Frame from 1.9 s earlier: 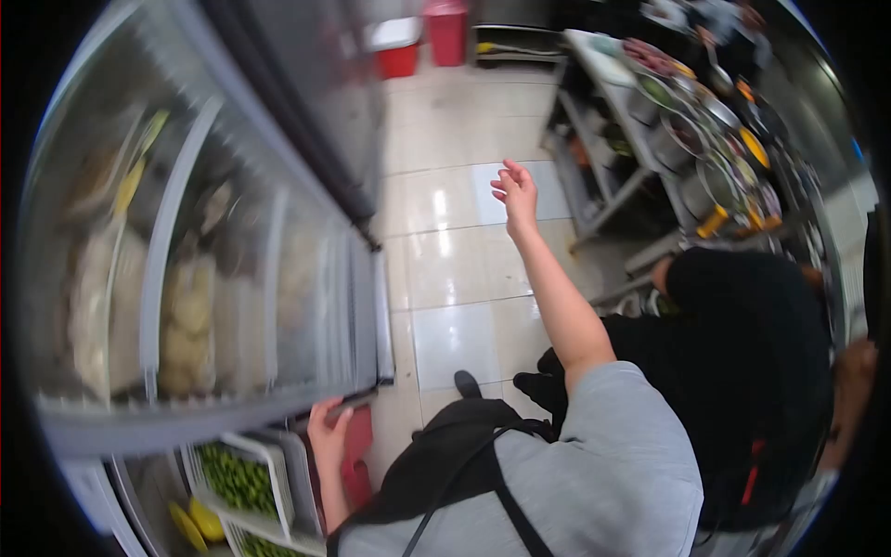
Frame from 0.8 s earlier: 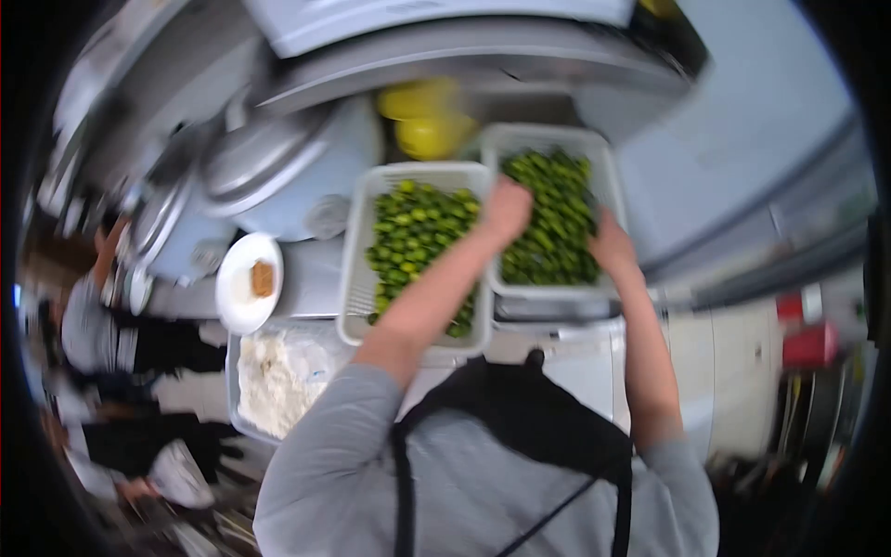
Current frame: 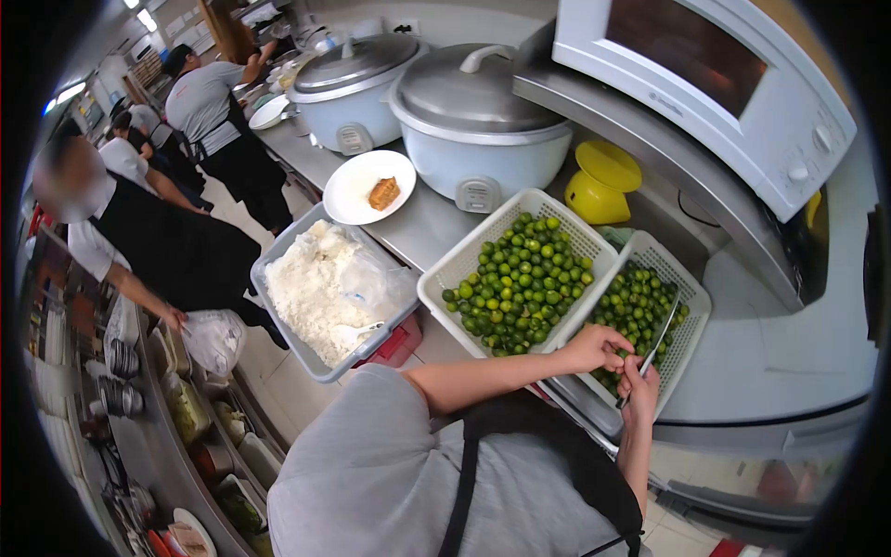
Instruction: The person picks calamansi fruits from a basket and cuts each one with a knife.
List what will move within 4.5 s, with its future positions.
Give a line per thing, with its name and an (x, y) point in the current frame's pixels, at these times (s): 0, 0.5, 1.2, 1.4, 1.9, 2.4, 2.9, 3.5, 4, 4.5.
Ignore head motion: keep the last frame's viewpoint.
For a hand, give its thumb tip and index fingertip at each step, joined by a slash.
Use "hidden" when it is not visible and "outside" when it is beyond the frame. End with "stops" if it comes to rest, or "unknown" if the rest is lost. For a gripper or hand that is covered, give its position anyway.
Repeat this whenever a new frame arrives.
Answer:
steel knife: (654, 345) (664, 355) (636, 370) (639, 366) (643, 362) (642, 355) (662, 368) (639, 365) stops
green calamansi fruit: (622, 354) (633, 359) (633, 328) (637, 329) (640, 323) (639, 337) hidden hidden hidden hidden
left hand: (621, 363)/(630, 349) (631, 359)/(636, 351) (633, 331)/(638, 323) (635, 333)/(641, 328) (636, 328)/(644, 315) (638, 335)/(641, 331) (610, 326)/(612, 319) (633, 335)/(640, 321) (633, 333)/(635, 319) (623, 316)/(628, 311)
right hand: (631, 357)/(627, 362) (637, 362)/(634, 367) (631, 403)/(637, 383) (632, 398)/(641, 378) (640, 395)/(645, 377) (639, 387)/(645, 370) (652, 392)/(656, 378) (635, 396)/(642, 376) (638, 395)/(646, 376) (633, 389)/(638, 371)

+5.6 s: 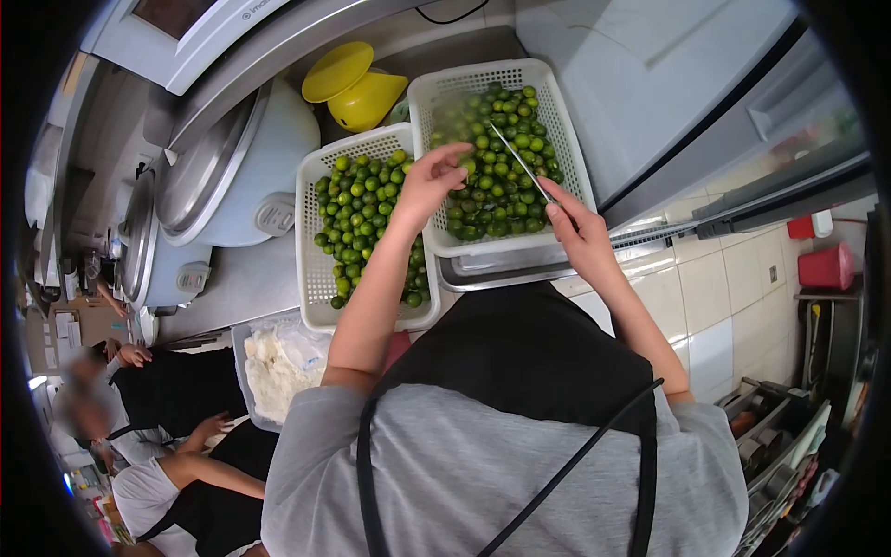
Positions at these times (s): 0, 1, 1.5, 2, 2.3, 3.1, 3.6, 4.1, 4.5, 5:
steel knife: (529, 171) (504, 196) (514, 196) (534, 186) (512, 201) (507, 197) (527, 204) (531, 195) (515, 197) (521, 190)
green calamansi fruit: hidden hidden hidden (466, 170) (456, 178) (456, 180) (394, 203) hidden hidden hidden
green calamansi fruit: hidden hidden hidden hidden (473, 169) (473, 170) (417, 213) hidden hidden hidden
green calamansi fruit: hidden hidden hidden hidden hidden hidden hidden hidden (474, 175) (517, 205)
left hand: (464, 173)/(468, 155) (470, 172)/(462, 155) (442, 161)/(449, 149) (467, 179)/(469, 160) (480, 179)/(477, 160) (479, 180)/(472, 164) (412, 211)/(417, 196) (464, 192)/(460, 186) (465, 182)/(466, 161) (513, 211)/(512, 192)
right hand: (548, 211)/(542, 186) (532, 231)/(523, 203) (541, 228)/(533, 203) (557, 225)/(553, 197) (537, 232)/(530, 204) (536, 230)/(528, 204) (553, 237)/(543, 212) (551, 225)/(545, 199) (540, 234)/(532, 209) (539, 218)/(534, 196)

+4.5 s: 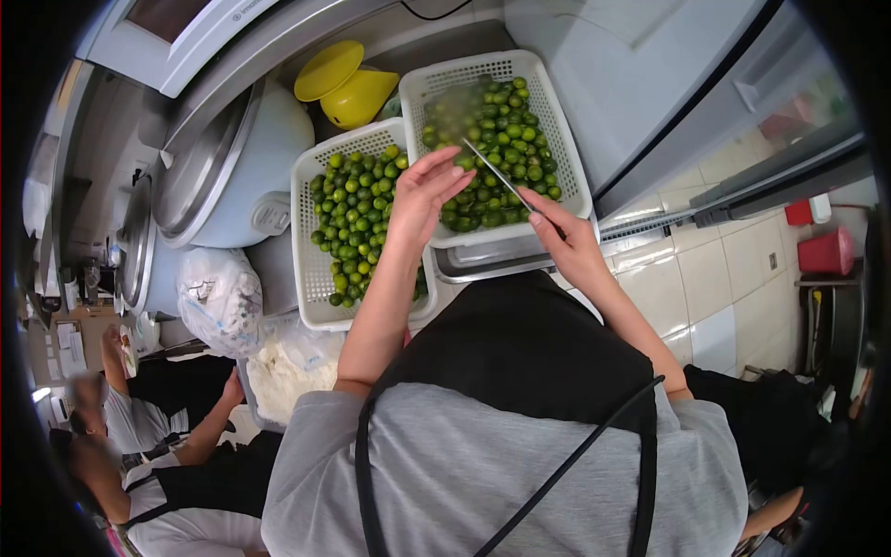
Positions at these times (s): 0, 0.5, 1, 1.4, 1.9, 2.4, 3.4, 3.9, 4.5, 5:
steel knife: (507, 182) (513, 176) (499, 176) (519, 187) (533, 175) (500, 170) (529, 186) (534, 166) (513, 185) (510, 185)
green calamansi fruit: (465, 163) (508, 191) (480, 166) (450, 152) hidden hidden hidden hidden hidden hidden
green calamansi fruit: hidden hidden hidden hidden (477, 158) (483, 166) (410, 186) hidden hidden hidden
green calamansi fruit: hidden hidden hidden hidden hidden hidden hidden (488, 173) (471, 150) (468, 147)
left hand: (456, 170)/(456, 150) (505, 197)/(503, 178) (485, 174)/(475, 157) (441, 152)/(446, 140) (475, 165)/(475, 148) (484, 174)/(482, 157) (402, 188)/(408, 170) (487, 177)/(486, 161) (466, 155)/(468, 144) (471, 155)/(463, 140)
right hand: (533, 218)/(524, 194) (531, 203)/(526, 182) (527, 211)/(518, 186) (544, 219)/(538, 199) (555, 211)/(550, 187) (527, 203)/(520, 178) (554, 215)/(547, 192) (555, 198)/(552, 174) (539, 218)/(533, 193) (536, 217)/(529, 193)

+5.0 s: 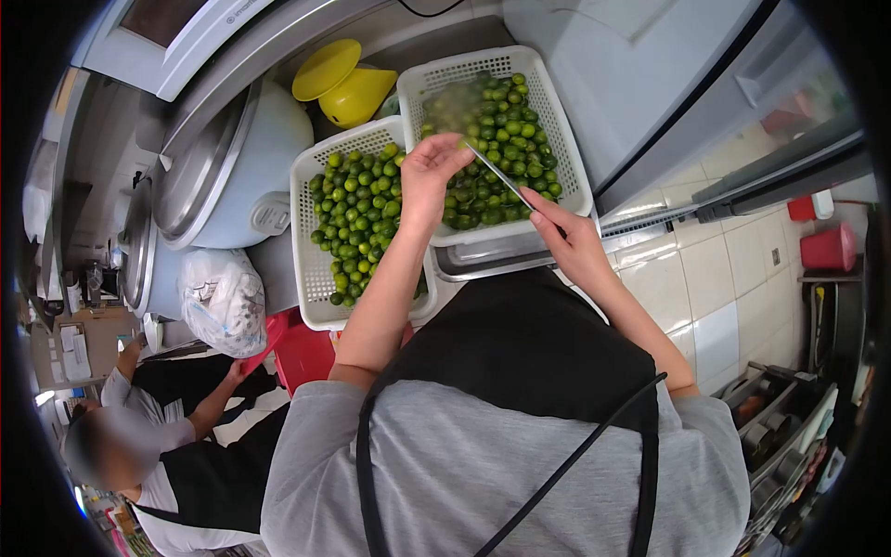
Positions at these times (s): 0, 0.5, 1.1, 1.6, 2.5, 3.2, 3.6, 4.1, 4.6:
steel knife: (508, 182) (512, 183) (517, 159) (498, 178) (495, 185) (520, 187) (531, 170) (508, 176) (520, 171)
left hand: (469, 153)/(460, 138) (451, 151)/(456, 141) (462, 199)/(464, 184) (449, 157)/(450, 144) (452, 157)/(444, 143) (460, 182)/(459, 185) (468, 173)/(472, 160) (472, 161)/(476, 150) (480, 160)/(478, 147)
right hand: (535, 215)/(527, 191) (531, 205)/(523, 181) (541, 192)/(536, 168) (525, 212)/(516, 189) (522, 215)/(511, 192) (541, 215)/(534, 193) (552, 207)/(546, 182) (530, 209)/(521, 187) (542, 203)/(535, 180)

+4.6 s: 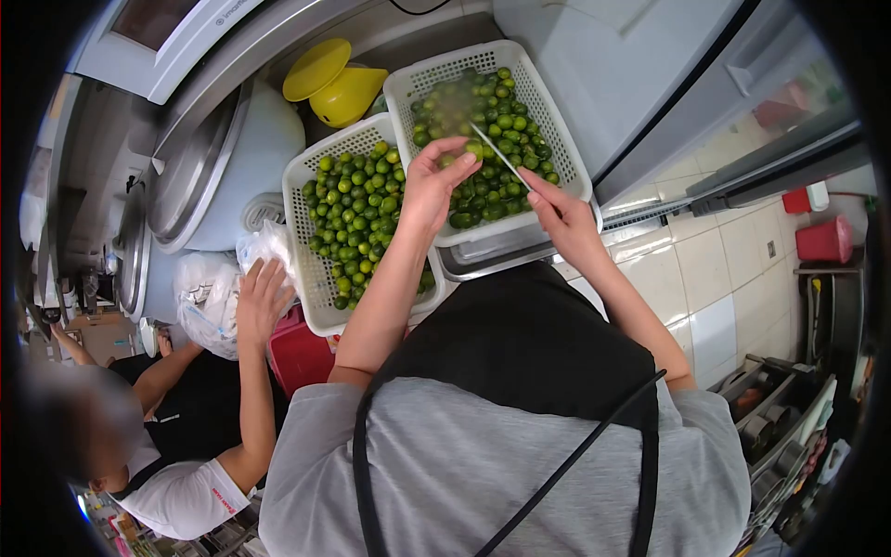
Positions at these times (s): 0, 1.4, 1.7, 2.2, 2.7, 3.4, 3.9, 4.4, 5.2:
steel knife: (510, 166) (510, 162) (511, 168) (501, 156) (493, 160) (525, 155) (527, 151) (495, 183) (493, 164)
green calamansi fruit: hidden hidden (469, 154) (503, 179) (478, 154) hidden hidden hidden hidden
green calamansi fruit: hidden hidden hidden hidden hidden hidden (474, 175) (461, 154) (475, 154)
left hand: (469, 156)/(467, 142) (450, 200)/(449, 193) (470, 169)/(472, 148) (503, 190)/(499, 168) (481, 159)/(474, 146) (413, 198)/(411, 181) (471, 177)/(475, 165) (457, 161)/(454, 146) (472, 155)/(473, 148)
right hand: (533, 197)/(525, 175) (534, 195)/(528, 170) (538, 204)/(531, 178) (519, 187)/(513, 167) (522, 194)/(512, 171) (549, 194)/(543, 171) (547, 181)/(540, 149) (526, 215)/(515, 188) (521, 197)/(512, 173)

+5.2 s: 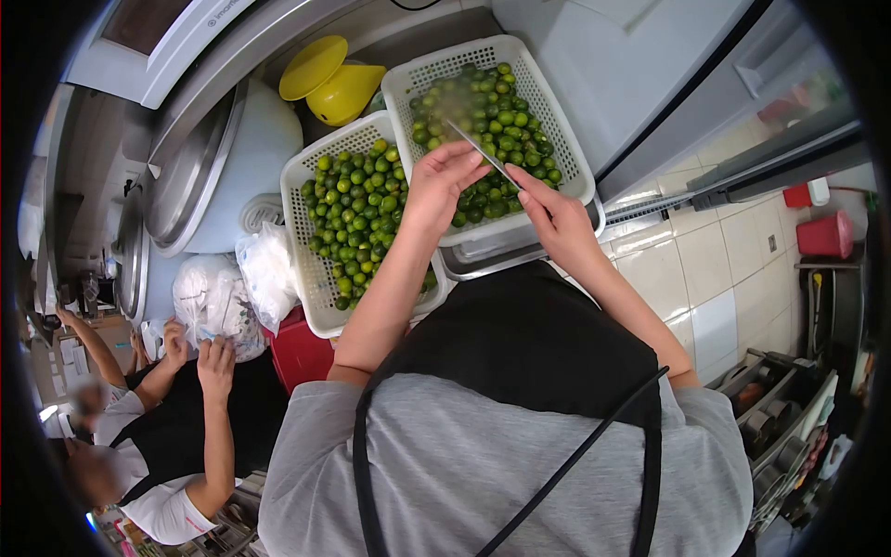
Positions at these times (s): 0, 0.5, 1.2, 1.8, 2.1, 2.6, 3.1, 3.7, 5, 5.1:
steel knife: (494, 163) (533, 159) (534, 166) (502, 174) (504, 174) (495, 172) (535, 171) (526, 161) (490, 185) (490, 183)
green calamansi fruit: hidden hidden (460, 143) (466, 149) (470, 150) (472, 157) hidden hidden hidden hidden
left hand: (473, 154)/(474, 147) (483, 153)/(482, 138) (464, 155)/(459, 139) (470, 159)/(465, 147) (475, 162)/(467, 144) (473, 164)/(469, 153) (400, 207)/(400, 194) (448, 149)/(441, 127) (449, 154)/(443, 138) (452, 155)/(444, 138)
right hand: (524, 197)/(514, 172) (559, 194)/(554, 168) (549, 199)/(541, 184) (530, 208)/(522, 184) (533, 208)/(525, 184) (524, 203)/(514, 176) (559, 205)/(552, 184) (552, 206)/(546, 181) (524, 222)/(512, 193) (524, 219)/(513, 189)

